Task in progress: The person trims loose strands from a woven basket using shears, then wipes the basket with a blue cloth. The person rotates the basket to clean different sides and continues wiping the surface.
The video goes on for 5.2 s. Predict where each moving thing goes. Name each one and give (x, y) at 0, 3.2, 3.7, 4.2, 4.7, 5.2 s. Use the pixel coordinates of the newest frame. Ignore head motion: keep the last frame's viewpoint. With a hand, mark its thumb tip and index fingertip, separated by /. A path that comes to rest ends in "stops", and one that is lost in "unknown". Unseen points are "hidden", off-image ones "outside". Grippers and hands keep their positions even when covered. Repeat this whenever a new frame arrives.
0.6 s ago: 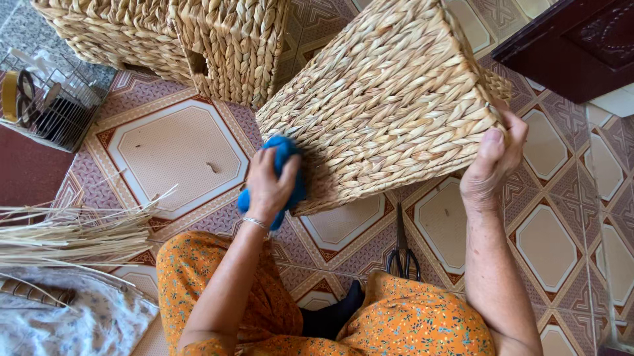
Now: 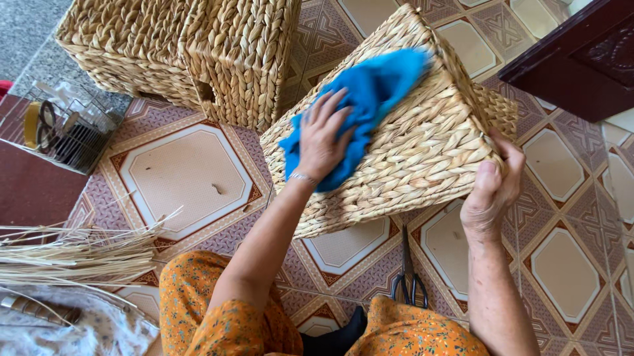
large woven basket: (391, 133) hidden (388, 132) (419, 128) (498, 116) (491, 111)
blue cloth: (355, 114) (356, 142) (246, 194) (278, 235) (358, 111) (385, 95)
left hand: (351, 131)/(349, 111) (382, 164)/(389, 140) (259, 173)/(252, 176) (294, 209)/(291, 193) (385, 80)/(382, 73) (405, 68)/(407, 60)

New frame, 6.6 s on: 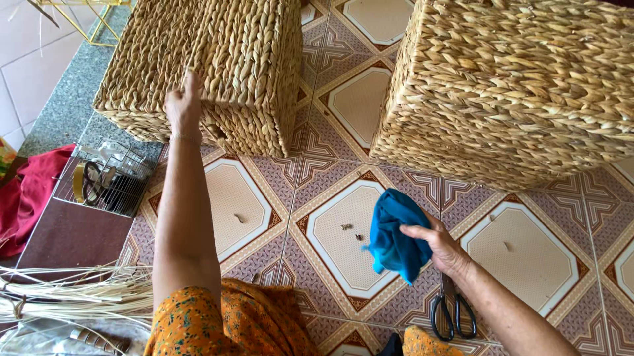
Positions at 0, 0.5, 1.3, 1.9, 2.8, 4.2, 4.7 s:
blue cloth: (399, 235) (409, 212) (329, 105) (258, 205) (268, 190) (272, 173) (304, 103)
small woven basket with handle cutouts: (248, 74) (284, 122) (293, 182) (296, 174) (291, 170) (284, 173) (287, 177)
left hand: (198, 72)/(171, 83) (226, 171)/(225, 176) (197, 225)/(210, 226) (192, 224)/(208, 232) (188, 222)/(204, 228) (177, 228)/(188, 237) (186, 226)/(201, 245)
right hand: (405, 227)/(396, 209) (406, 209)/(403, 194) (302, 125)/(306, 95) (264, 238)/(220, 228) (259, 227)/(236, 211) (246, 224)/(232, 194) (291, 126)/(276, 101)

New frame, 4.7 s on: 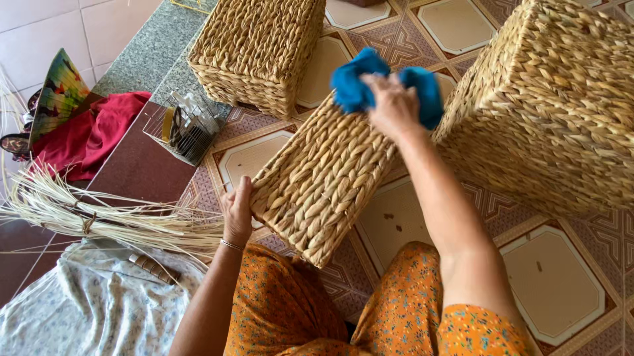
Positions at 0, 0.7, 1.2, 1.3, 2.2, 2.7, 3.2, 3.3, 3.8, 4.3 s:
blue cloth: (384, 91) (308, 201) (384, 105) (345, 146) (390, 128) (394, 186) (485, 134) (495, 133) (535, 183) (377, 229)
small woven basket with handle cutouts: (332, 163) (344, 153) (329, 166) (336, 158) (342, 161) (344, 176) (355, 174) (365, 172) (381, 189) (389, 157)
left hand: (246, 181)/(253, 202) (245, 180)/(249, 197) (241, 182)/(249, 200) (241, 182)/(248, 195) (252, 199)/(263, 207) (278, 159)/(296, 184) (258, 219)/(270, 178) (268, 215)/(270, 193) (309, 199)/(306, 202) (331, 177)/(324, 186)
right hand: (365, 111)/(359, 83) (317, 223)/(288, 214) (354, 132)/(356, 107) (321, 189)/(314, 164) (385, 152)/(389, 126) (390, 206)/(414, 174) (473, 154)/(517, 130) (479, 151)/(521, 127) (508, 200)/(556, 165) (326, 280)/(324, 251)

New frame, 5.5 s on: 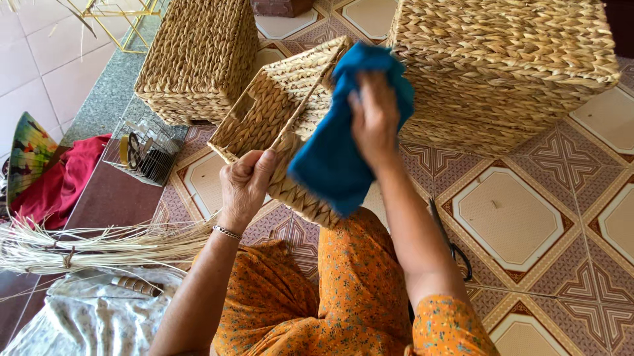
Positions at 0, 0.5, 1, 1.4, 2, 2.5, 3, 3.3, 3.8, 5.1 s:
blue cloth: (349, 129) (335, 179) (372, 106) (327, 186) (385, 136) (388, 126) (410, 137) (407, 127) (391, 111) (390, 99)
small woven basket with handle cutouts: (297, 129) (311, 118) (304, 128) (314, 124) (315, 138) (307, 136) (324, 144) (322, 136) (312, 106) (308, 91)
left hand: (270, 151)/(272, 161) (268, 154)/(273, 161) (266, 149)/(268, 166) (270, 145)/(272, 161) (273, 148)/(274, 161) (259, 159)/(263, 171) (246, 135)/(240, 168) (244, 104)/(249, 127) (254, 73)/(257, 83) (319, 139)/(312, 144)
right hand: (352, 97)/(360, 73) (288, 229)/(281, 195) (377, 72)/(386, 44) (307, 213)/(286, 203) (358, 147)/(371, 119) (375, 123)/(373, 101) (416, 117)/(426, 98) (396, 134)/(404, 112) (390, 103)/(396, 80) (375, 99)/(384, 76)

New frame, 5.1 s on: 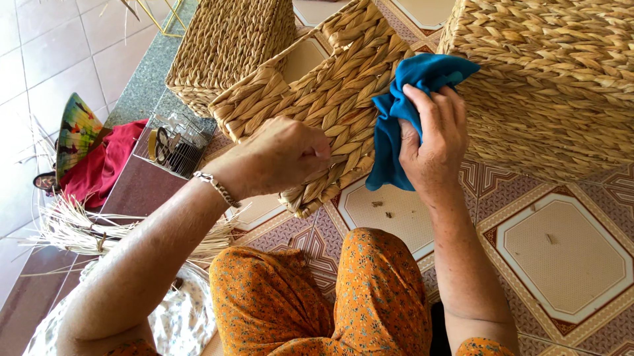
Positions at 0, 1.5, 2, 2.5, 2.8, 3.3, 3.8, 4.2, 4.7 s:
blue cloth: (414, 114) (410, 115) (413, 113) (334, 144) (408, 85) (346, 93) (309, 136) (386, 68) (281, 118)
small woven basket with handle cutouts: (312, 104) (310, 115) (311, 111) (307, 100) (298, 103) (301, 112) (310, 106) (299, 100) (291, 82)
left hand: (323, 160)/(316, 165) (308, 193)/(314, 178) (328, 213)/(314, 174) (316, 202)/(296, 169) (328, 198)/(311, 169) (326, 204)/(308, 172) (324, 198)/(297, 174) (325, 182)/(293, 162) (305, 164)/(247, 135)
right hand: (397, 112)/(407, 86) (393, 115)/(405, 90) (397, 111)/(407, 87) (333, 163)/(325, 138) (397, 48)/(398, 24) (320, 91)/(319, 55) (307, 177)/(280, 147) (380, 42)/(381, 10) (307, 147)/(279, 127)

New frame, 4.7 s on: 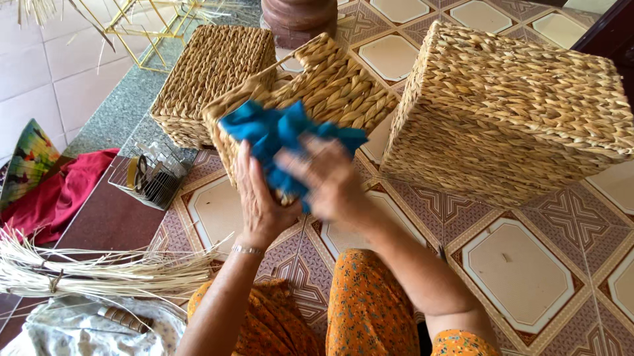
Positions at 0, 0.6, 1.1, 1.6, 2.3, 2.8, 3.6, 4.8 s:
blue cloth: (287, 143) (274, 151) (372, 104) (327, 132) (369, 110) (376, 138) (338, 132) (229, 201)
small woven basket with handle cutouts: (297, 114) (287, 118) (296, 137) (305, 147) (309, 152) (275, 181) (275, 179) (291, 165)
left hand: (299, 188)/(255, 156) (292, 176)/(236, 137) (326, 193)/(286, 159) (256, 200)/(231, 179) (239, 208)/(252, 209) (204, 239)/(193, 238) (227, 228)/(186, 213) (255, 252)/(216, 224)
right hand: (305, 172)/(288, 151) (278, 189)/(263, 163) (352, 73)/(355, 58) (301, 201)/(291, 140) (368, 152)/(371, 101) (370, 135)/(372, 105) (335, 173)/(336, 136) (239, 232)/(218, 212)

